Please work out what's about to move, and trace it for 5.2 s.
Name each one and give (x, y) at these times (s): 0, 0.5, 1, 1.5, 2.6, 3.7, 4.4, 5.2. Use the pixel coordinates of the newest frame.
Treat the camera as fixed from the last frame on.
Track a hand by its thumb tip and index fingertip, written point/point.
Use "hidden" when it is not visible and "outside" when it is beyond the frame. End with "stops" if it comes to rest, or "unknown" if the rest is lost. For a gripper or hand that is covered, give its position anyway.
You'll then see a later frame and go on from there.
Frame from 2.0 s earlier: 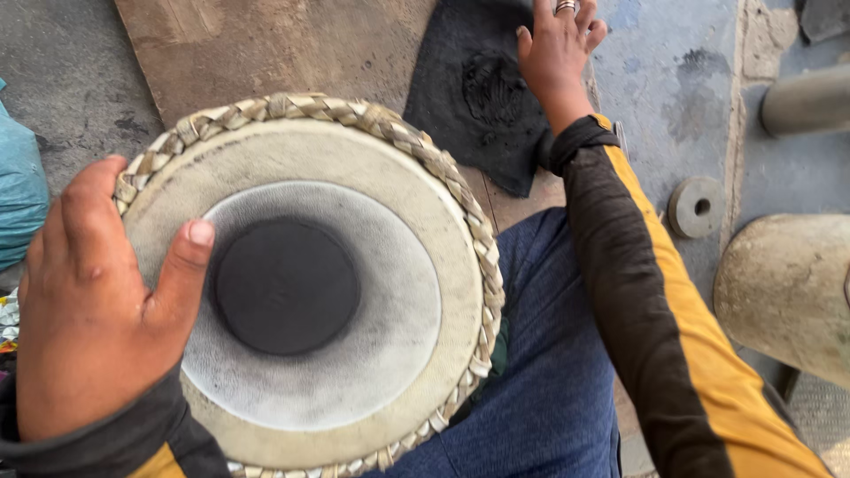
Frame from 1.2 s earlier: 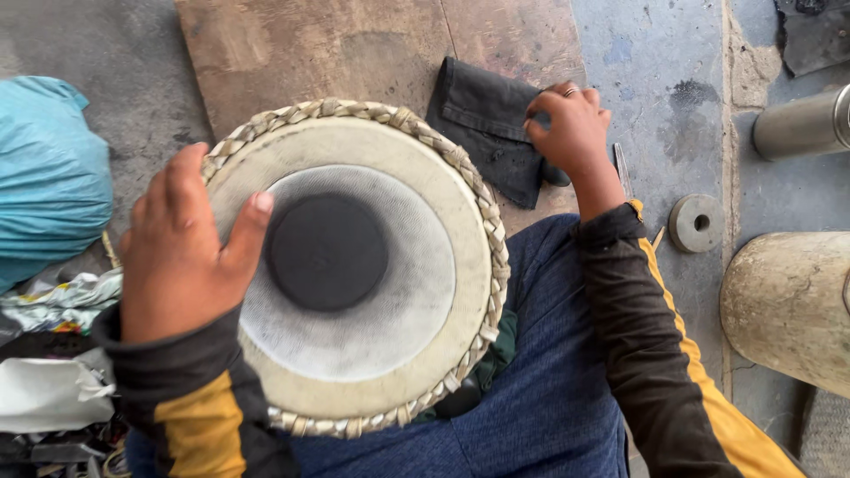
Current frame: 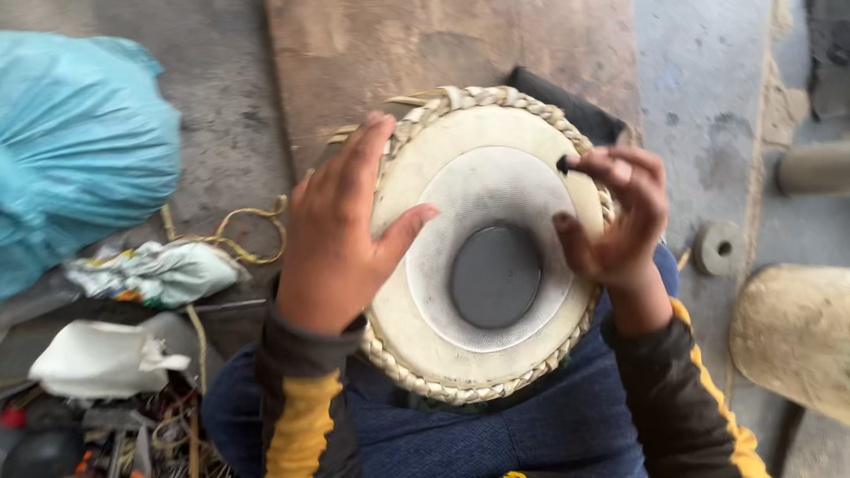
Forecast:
tabla drum with braided rim: (481, 246) (452, 230) (467, 239) (465, 249) (459, 238) (468, 218) (460, 232) (458, 235)
left hand: (425, 209)/(377, 128) (385, 192)/(330, 104) (419, 167)/(352, 99) (403, 188)/(351, 126) (419, 187)/(352, 120) (427, 180)/(360, 109) (420, 188)/(356, 120) (422, 193)/(357, 127)
right hand: (563, 212)/(621, 167) (614, 165)/(667, 85) (615, 172)/(653, 80) (635, 195)/(657, 108) (479, 385)/(489, 286) (510, 414)/(496, 299) (480, 402)/(479, 283) (485, 403)/(494, 288)

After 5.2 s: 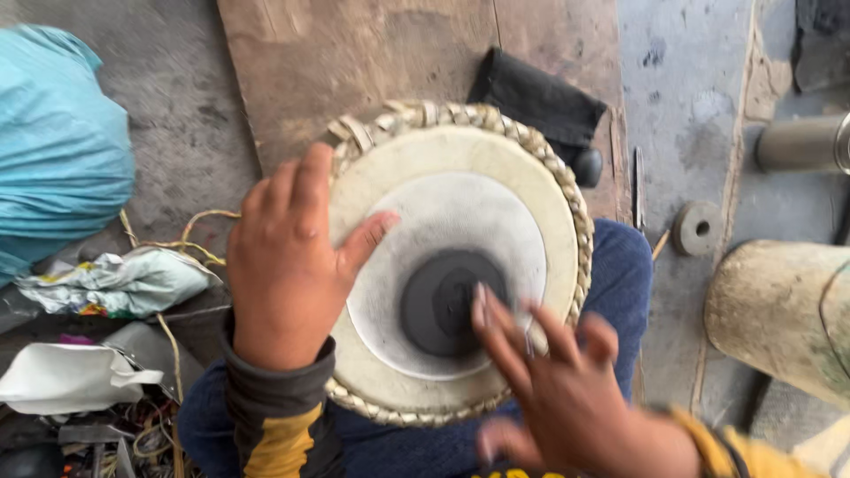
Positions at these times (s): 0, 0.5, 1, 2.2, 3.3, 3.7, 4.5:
left hand: (403, 218)/(329, 146) (415, 216)/(340, 136) (401, 228)/(325, 150) (414, 230)/(336, 145) (409, 228)/(332, 146) (403, 227)/(329, 150) (403, 235)/(323, 154)
right hand: (466, 440)/(478, 314) (449, 431)/(457, 312) (466, 444)/(473, 324) (455, 428)/(467, 326) (464, 438)/(484, 334) (442, 432)/(468, 318) (436, 439)/(448, 327)

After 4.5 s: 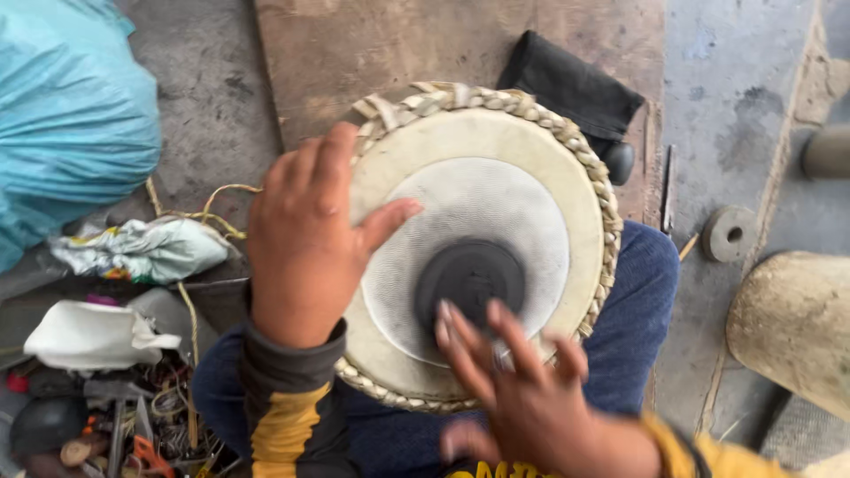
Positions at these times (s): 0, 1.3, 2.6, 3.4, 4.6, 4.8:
right hand: (443, 423)/(460, 313) (453, 409)/(485, 290) (447, 456)/(455, 325) (453, 470)/(452, 335) (456, 432)/(450, 316) (471, 409)/(497, 290)

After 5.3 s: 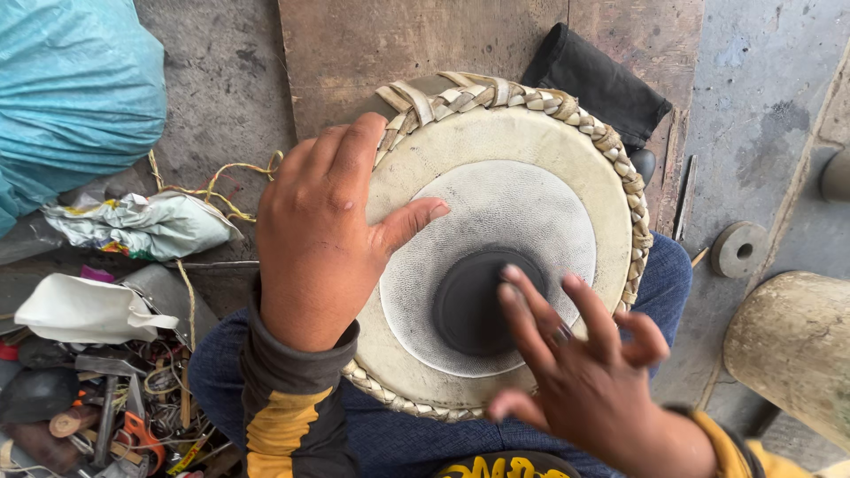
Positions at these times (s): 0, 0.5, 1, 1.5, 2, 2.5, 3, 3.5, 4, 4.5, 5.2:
tabla drum with braided rim: (486, 250) (485, 251) (491, 245) (469, 245) (471, 236) (473, 244) (473, 244) (475, 241) (470, 240) (475, 236) (424, 245)
left hand: (450, 213)/(374, 124) (446, 212)/(375, 124) (447, 200)/(372, 118) (426, 194)/(366, 73) (419, 192)/(361, 83) (420, 198)/(364, 89) (421, 196)/(366, 80) (420, 204)/(366, 87) (416, 201)/(362, 89) (418, 200)/(364, 88) (318, 180)/(267, 178)
right hand: (480, 408)/(511, 289) (471, 448)/(470, 325) outside/(560, 372) (521, 394)/(520, 322) (471, 420)/(499, 300) (453, 411)/(485, 291) (471, 386)/(513, 279) (471, 388)/(502, 282) (450, 415)/(455, 306) (472, 402)/(518, 285) (597, 148)/(605, 117)

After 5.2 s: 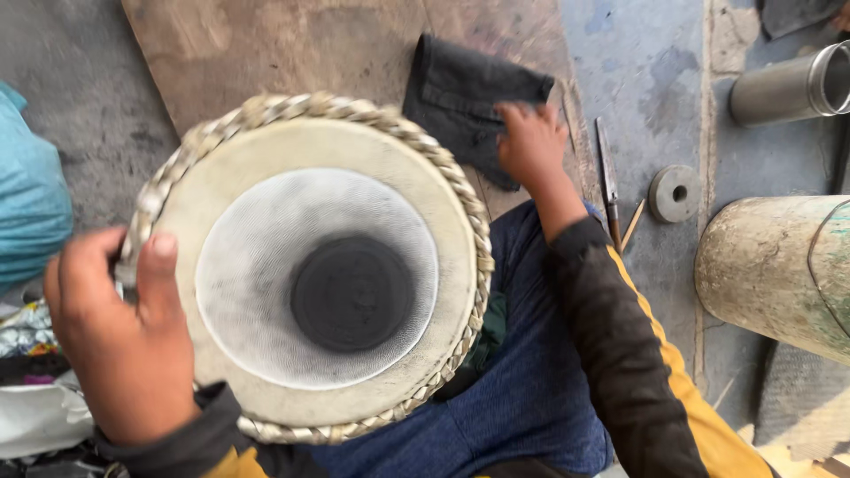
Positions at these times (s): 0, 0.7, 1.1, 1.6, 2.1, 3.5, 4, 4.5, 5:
tabla drum with braided rim: (313, 271) (317, 268) (316, 266) (316, 265) (317, 263) (346, 276) (333, 273) (336, 272) (340, 278)
black cloth holding black paste: (471, 106) (476, 101) (489, 74) stops
left hand: (173, 236)/(131, 248) (169, 248)/(123, 262) (173, 253)/(124, 265) (168, 267)/(124, 269) (162, 243)/(129, 256) (255, 238)/(179, 189) (260, 236)/(177, 185) (261, 236)/(178, 185) (264, 243)/(183, 191)
right hand: (505, 138)/(502, 109) (503, 125)/(507, 102) (558, 41)/(574, 16) (511, 114)/(496, 70) (519, 137)/(491, 109) (417, 365)/(393, 272) (393, 404)/(389, 267) (392, 429)/(383, 296) (381, 400)/(369, 288)

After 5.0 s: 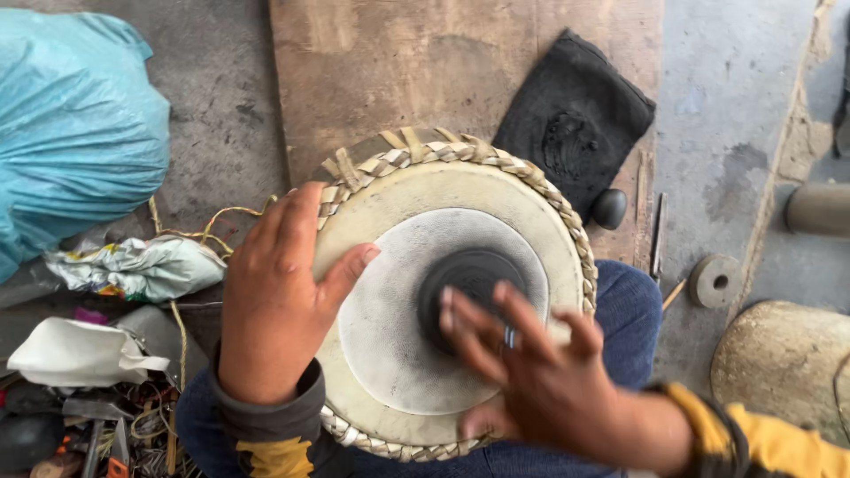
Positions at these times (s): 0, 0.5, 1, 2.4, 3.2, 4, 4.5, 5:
right hand: (456, 424)/(457, 310) (474, 401)/(486, 296) (488, 438)/(495, 318) (487, 454)/(487, 340) (462, 407)/(466, 296) (472, 466)/(475, 342) (479, 466)/(476, 352) (476, 455)/(482, 329)

